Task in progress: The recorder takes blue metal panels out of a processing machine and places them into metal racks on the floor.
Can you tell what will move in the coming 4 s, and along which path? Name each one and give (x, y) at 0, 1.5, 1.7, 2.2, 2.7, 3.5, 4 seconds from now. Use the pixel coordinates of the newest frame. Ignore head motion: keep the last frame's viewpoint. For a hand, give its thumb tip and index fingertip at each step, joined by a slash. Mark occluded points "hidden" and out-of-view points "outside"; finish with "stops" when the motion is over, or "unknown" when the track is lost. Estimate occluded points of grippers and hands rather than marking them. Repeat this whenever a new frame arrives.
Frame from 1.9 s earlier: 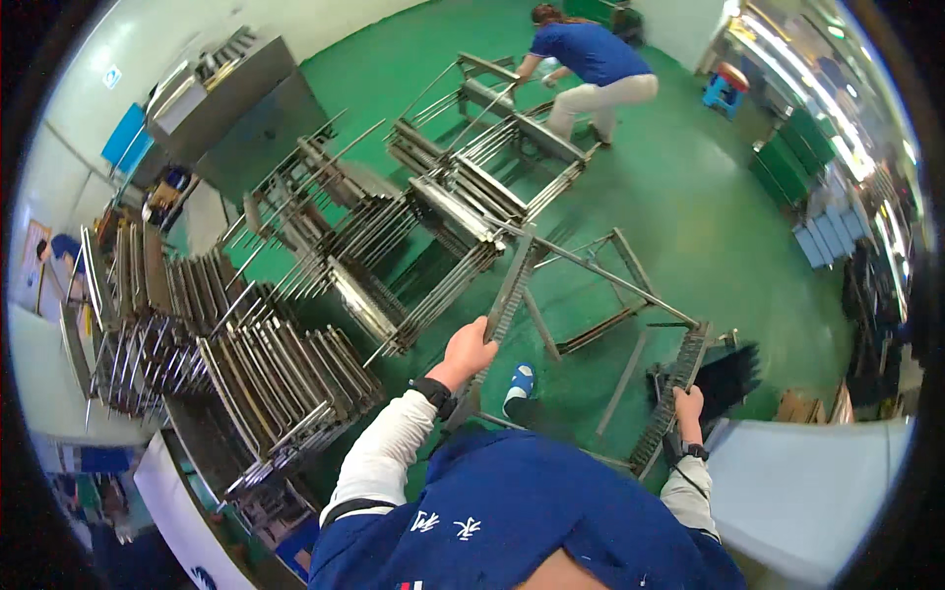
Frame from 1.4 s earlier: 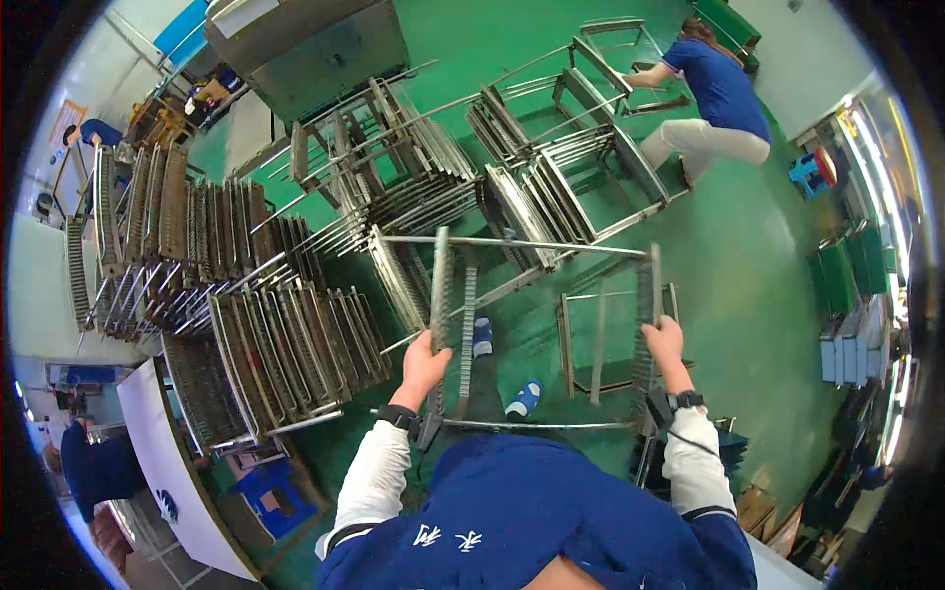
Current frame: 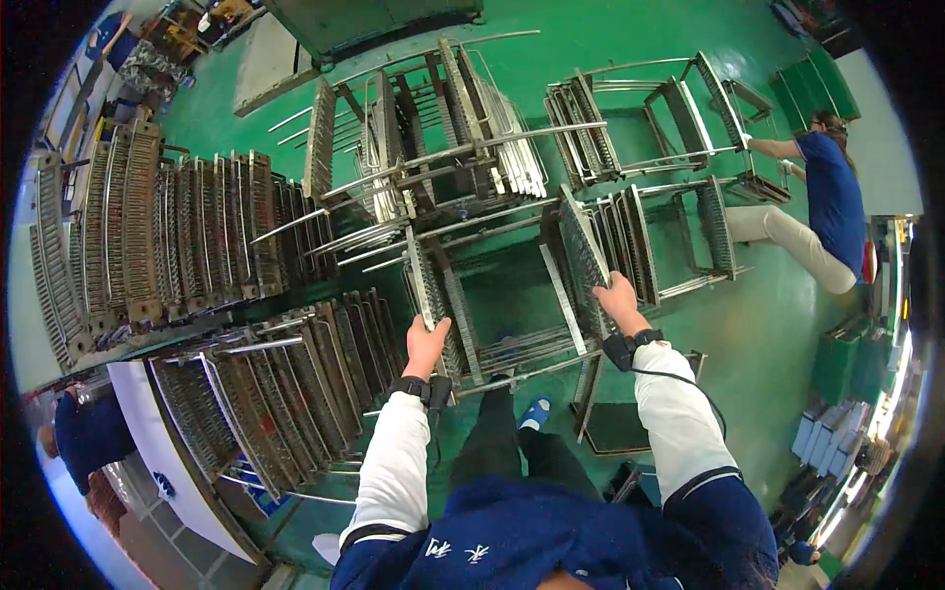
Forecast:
slotted metal rack: (509, 295) (554, 330) (586, 337) (665, 331) (723, 279) (708, 249) (722, 252)
left hand: (448, 320)/(434, 319) (476, 384)/(465, 360) (496, 377)/(486, 347) (569, 326)/(572, 287) (736, 236)/(762, 223) (755, 239)/(755, 241) (729, 228)/(733, 239)
right hand: (594, 290)/(609, 280) (643, 373)/(649, 354) (657, 391)/(665, 374) (685, 409)/(691, 401) (665, 338)/(655, 342) (630, 280)/(608, 277) (724, 280)/(726, 280)

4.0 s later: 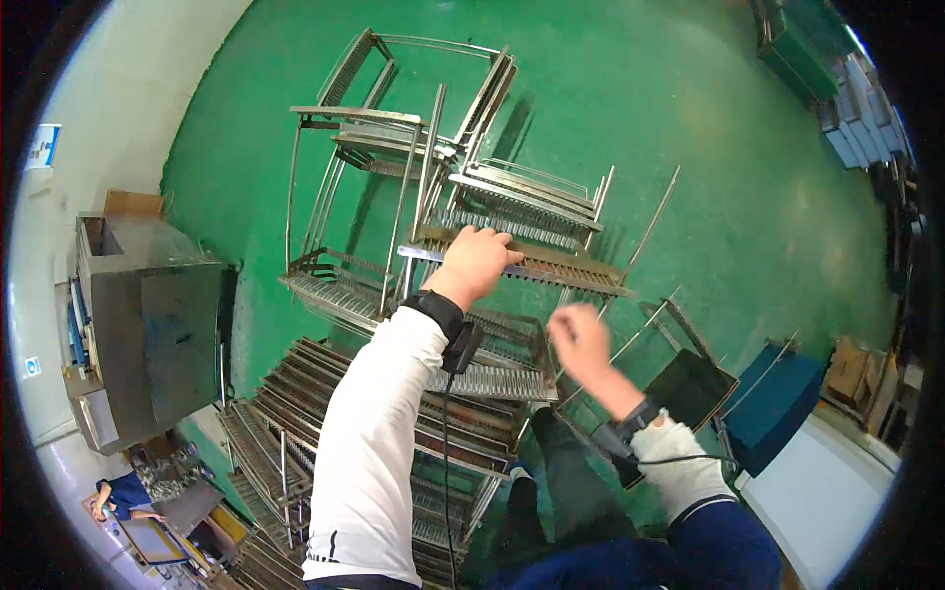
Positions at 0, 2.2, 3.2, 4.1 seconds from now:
slotted metal rack: (509, 307) (505, 276) (495, 278) (499, 259)
left hand: (487, 270)/(514, 260) (488, 329)/(462, 343) (479, 337)/(456, 347) (474, 416)/(464, 422)
right hand: (546, 331)/(550, 324) (553, 224)/(539, 198) (548, 220)/(541, 192) (599, 530)/(600, 531)

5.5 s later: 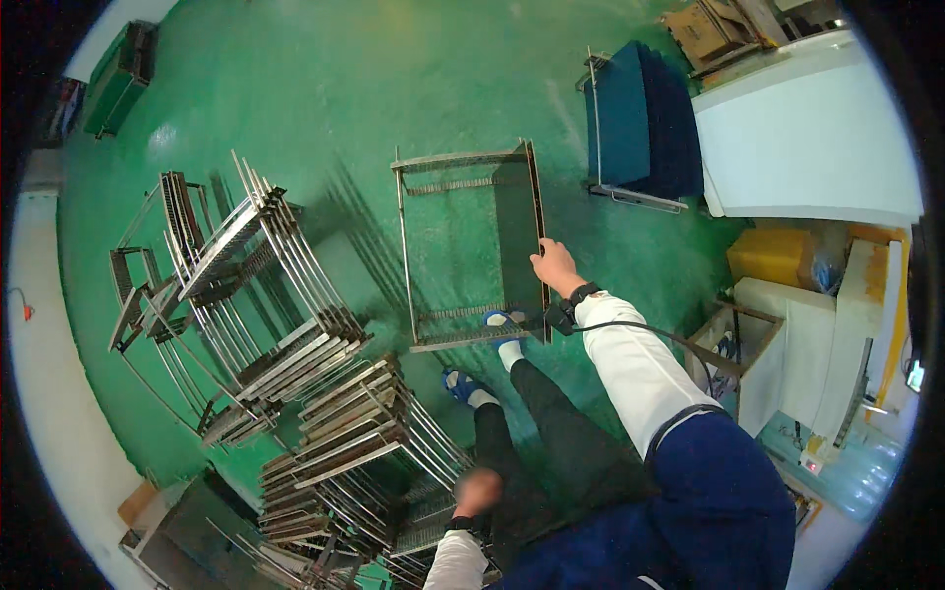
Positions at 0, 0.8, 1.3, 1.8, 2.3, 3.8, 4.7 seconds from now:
dark flat metal panels: (523, 240) (523, 241) (527, 242) (531, 240) (538, 244) (762, 385) (778, 415)
left hand: (496, 477)/(496, 478) (505, 467)/(505, 473) (506, 466)/(506, 471) (496, 451)/(500, 457) (486, 420)/(488, 425) (588, 375)/(578, 376) (672, 265)/(666, 262)
right hand: (534, 256)/(544, 241) (531, 254)/(537, 255) (541, 254)/(546, 256) (537, 247)/(542, 249) (551, 254)/(557, 257) (776, 408)/(778, 415) (792, 444)/(790, 449)

